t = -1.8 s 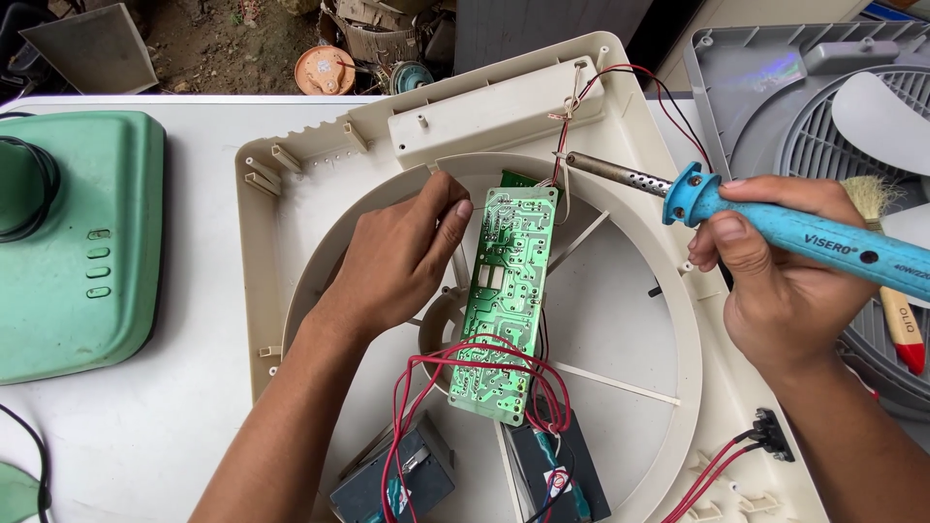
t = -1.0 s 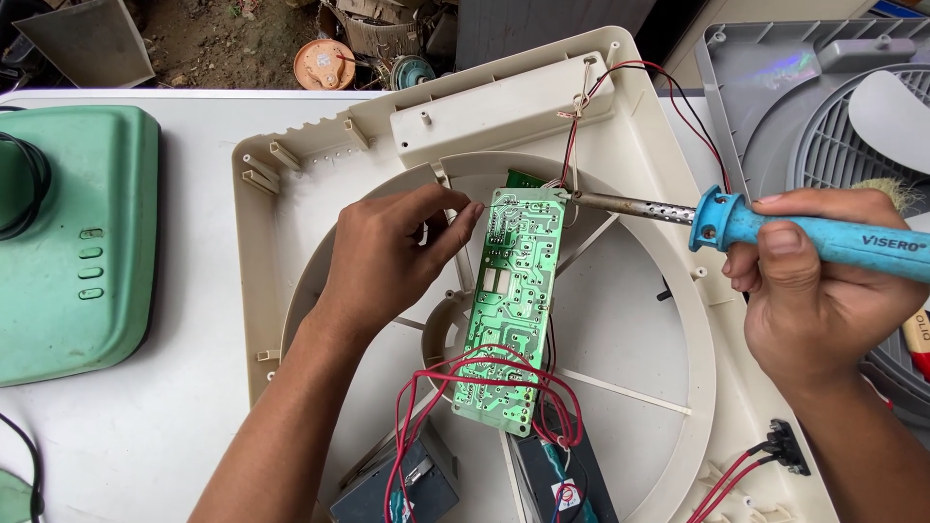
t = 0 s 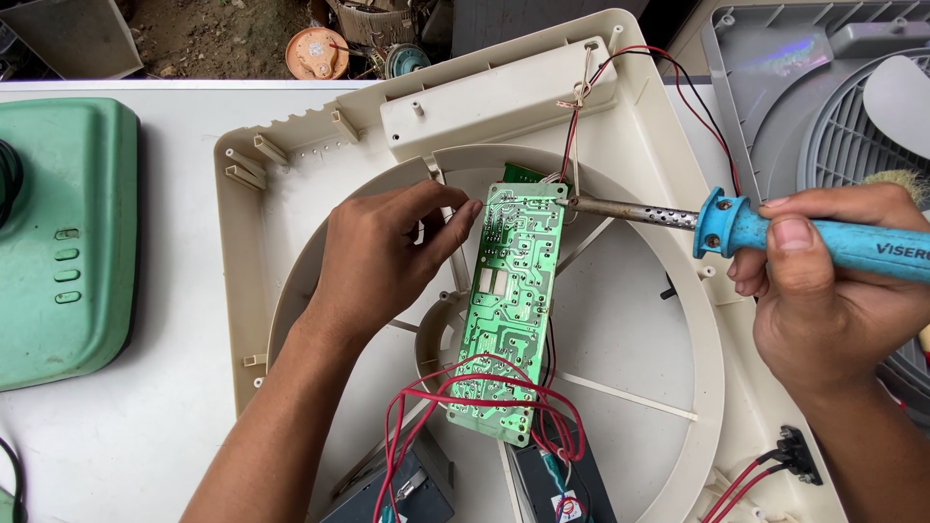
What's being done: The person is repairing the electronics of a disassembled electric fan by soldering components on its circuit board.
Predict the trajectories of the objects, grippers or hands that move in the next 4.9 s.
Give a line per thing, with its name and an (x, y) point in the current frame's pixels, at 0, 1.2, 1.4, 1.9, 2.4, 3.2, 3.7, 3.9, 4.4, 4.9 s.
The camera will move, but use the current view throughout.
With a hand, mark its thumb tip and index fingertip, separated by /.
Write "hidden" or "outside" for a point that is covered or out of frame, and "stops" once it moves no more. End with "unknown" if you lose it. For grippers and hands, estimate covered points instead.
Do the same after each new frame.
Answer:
blue soldering iron: (767, 232) (764, 234) (760, 235) (765, 236) (761, 236) (774, 243) (777, 241) (775, 245) stops
right hand: (786, 213)/(781, 216) (773, 212)/(768, 215) (770, 212)/(768, 216) (780, 213)/(772, 218) (770, 213)/(766, 216) (795, 224)/(784, 226) (806, 225)/(800, 227) (801, 225)/(792, 231) (788, 222)/(780, 228) (793, 231)/(787, 236)

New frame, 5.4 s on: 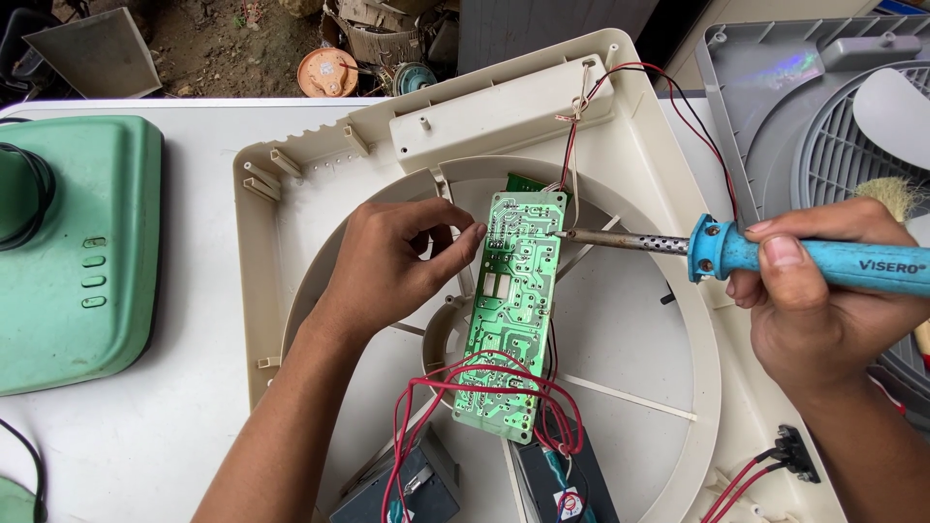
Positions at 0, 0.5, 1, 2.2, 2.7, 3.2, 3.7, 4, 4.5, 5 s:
blue soldering iron: (759, 254) (765, 258) (755, 262) (760, 266) (768, 270) (760, 272) (755, 264) (747, 266) (739, 264) (734, 266)
left hand: (478, 232)/(468, 245) (476, 231)/(467, 248) (473, 227)/(465, 242) (476, 237)/(464, 257) (474, 239)/(462, 259) (478, 240)/(468, 259) (466, 233)/(460, 249) (462, 227)/(454, 244) stops
right hand: (776, 230)/(768, 237) (781, 236)/(777, 241) (769, 239)/(763, 242) (775, 240)/(765, 245) (792, 252)/(779, 252) (773, 250)/(761, 252) (768, 243)/(762, 244) (749, 247)/(744, 243) (737, 246)/(735, 241) (730, 252)/(726, 246)

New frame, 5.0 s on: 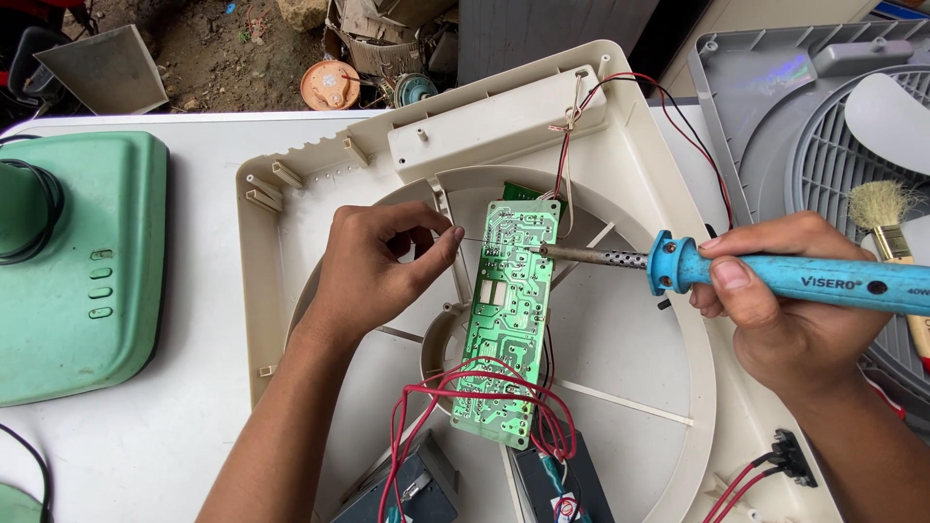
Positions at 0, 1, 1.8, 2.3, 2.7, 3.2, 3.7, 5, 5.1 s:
blue soldering iron: (727, 270) (735, 261) (735, 260) (725, 261) (730, 259) (722, 262) (742, 248) stops
thin solder wire: (484, 240) (487, 233) (487, 230) (486, 230) (484, 232) (483, 232) (492, 214) stops
left hand: (456, 234)/(448, 251) (461, 233)/(453, 245) (459, 229)/(448, 243) (459, 227)/(450, 242) (456, 228)/(447, 242) (455, 229)/(447, 241) (469, 220)/(461, 227) (465, 222)/(455, 234) (461, 222)/(453, 235)
right hand: (723, 257)/(719, 251) (735, 242)/(734, 240) (737, 240)/(734, 241) (720, 244)/(719, 239) (726, 241)/(725, 236) (715, 249)/(716, 242) (743, 227)/(741, 225) (735, 231)/(735, 230) (736, 230)/(735, 231)

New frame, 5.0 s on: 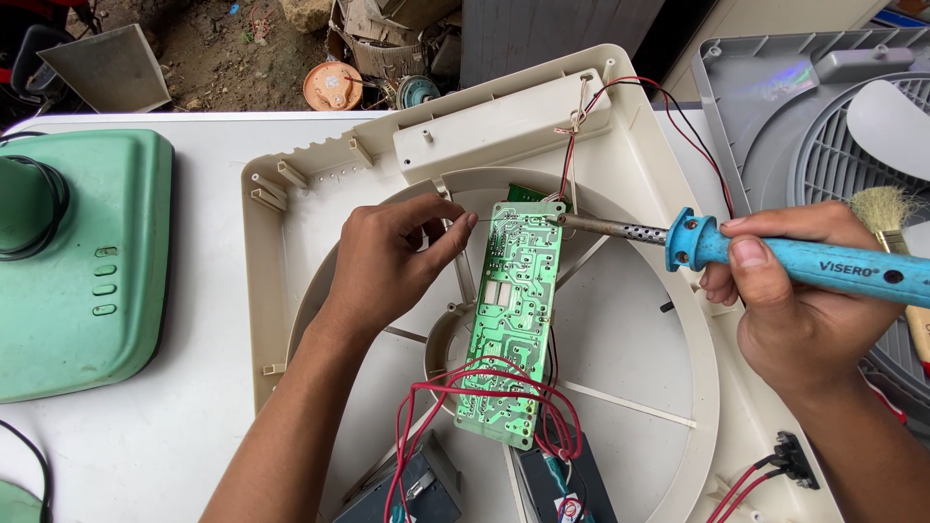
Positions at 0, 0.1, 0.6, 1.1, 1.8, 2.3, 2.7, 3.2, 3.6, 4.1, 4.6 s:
blue soldering iron: (743, 253) (742, 253) (739, 254) (726, 254) (737, 257) (731, 257) (721, 248) (714, 241) (710, 263) (698, 283) (715, 273)
thin solder wire: (494, 219) (493, 220) (494, 224) (493, 225) (495, 223) (494, 225) (485, 217) (484, 212) (499, 217) (501, 198) (525, 189)
cream plastic fan housing: (506, 323) (506, 323) (506, 323) (506, 323) (506, 323) (506, 323) (506, 323) (506, 323) (499, 321) (470, 317) (471, 323)
left hand: (470, 223)/(460, 234) (466, 223)/(458, 235) (465, 226)/(456, 240) (466, 227)/(457, 240) (470, 224)/(462, 237) (470, 227)/(461, 240) (462, 219)/(450, 233) (462, 213)/(456, 230) (487, 222)/(478, 246) (481, 196)/(476, 225) (507, 174)/(519, 197)
right hand: (738, 233)/(738, 232) (740, 233)/(738, 233) (736, 235)/(735, 236) (718, 241)/(717, 230) (733, 240)/(731, 235) (724, 241)/(725, 236) (711, 243)/(715, 229) (712, 226)/(711, 221) (694, 245)/(695, 237) (677, 262)/(674, 250) (699, 251)/(692, 245)

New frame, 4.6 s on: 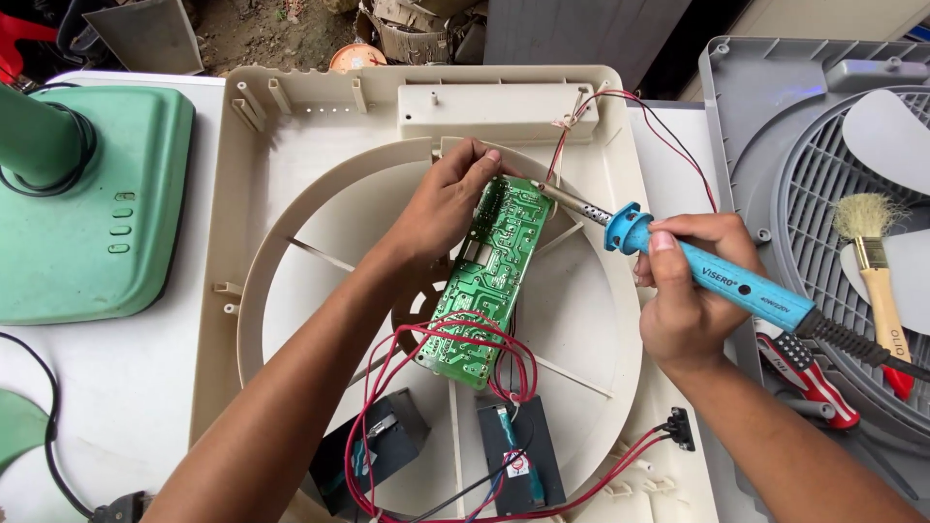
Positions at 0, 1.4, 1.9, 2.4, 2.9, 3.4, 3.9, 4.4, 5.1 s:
blue soldering iron: (680, 259) (666, 278) (670, 274) (667, 275) (669, 278) (666, 277) (649, 265) (650, 269) (657, 266)
thin solder wire: (513, 169) (479, 183) (481, 186) (483, 187) (481, 187) (479, 187) (472, 181) stops
left hand: (496, 152)/(507, 176) (447, 179)/(430, 192) (450, 183)/(432, 195) (451, 183)/(430, 196) (449, 184)/(428, 196) (447, 184)/(426, 196) stops
right hand: (666, 236)/(662, 231) (657, 263)/(658, 255) (658, 258)/(662, 249) (657, 258)/(659, 251) (658, 261)/(660, 254) (654, 257)/(658, 252) (637, 252)/(639, 239) (638, 252)/(639, 241) (646, 250)/(646, 240)

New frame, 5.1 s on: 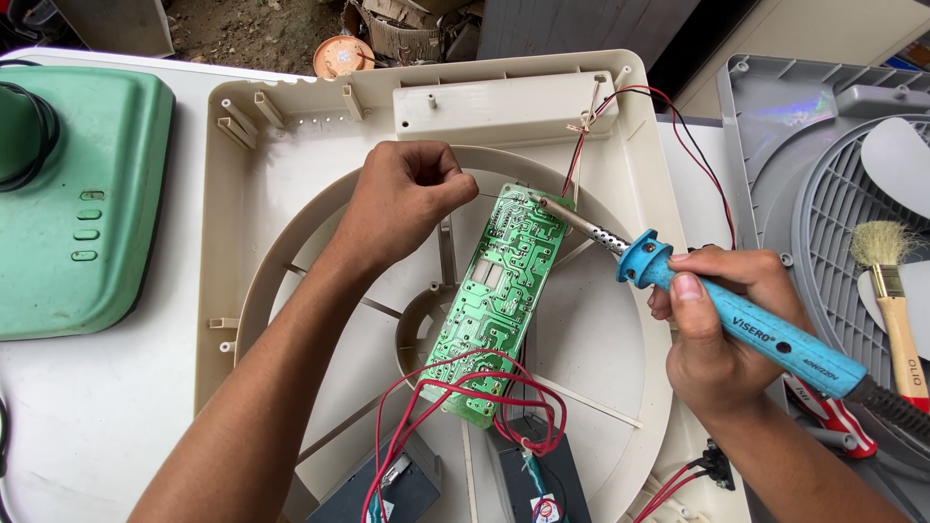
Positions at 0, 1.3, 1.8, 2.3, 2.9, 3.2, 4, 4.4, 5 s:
blue soldering iron: (699, 295) (685, 298) (690, 298) (685, 300) (686, 296) (677, 292) (672, 292) (681, 291) (692, 302)
right hand: (689, 279)/(686, 266) (673, 281)/(672, 270) (680, 280)/(675, 266) (676, 281)/(672, 269) (677, 279)/(677, 266) (665, 277)/(667, 263) (658, 275)/(660, 261) (672, 275)/(670, 260) (683, 284)/(679, 269)

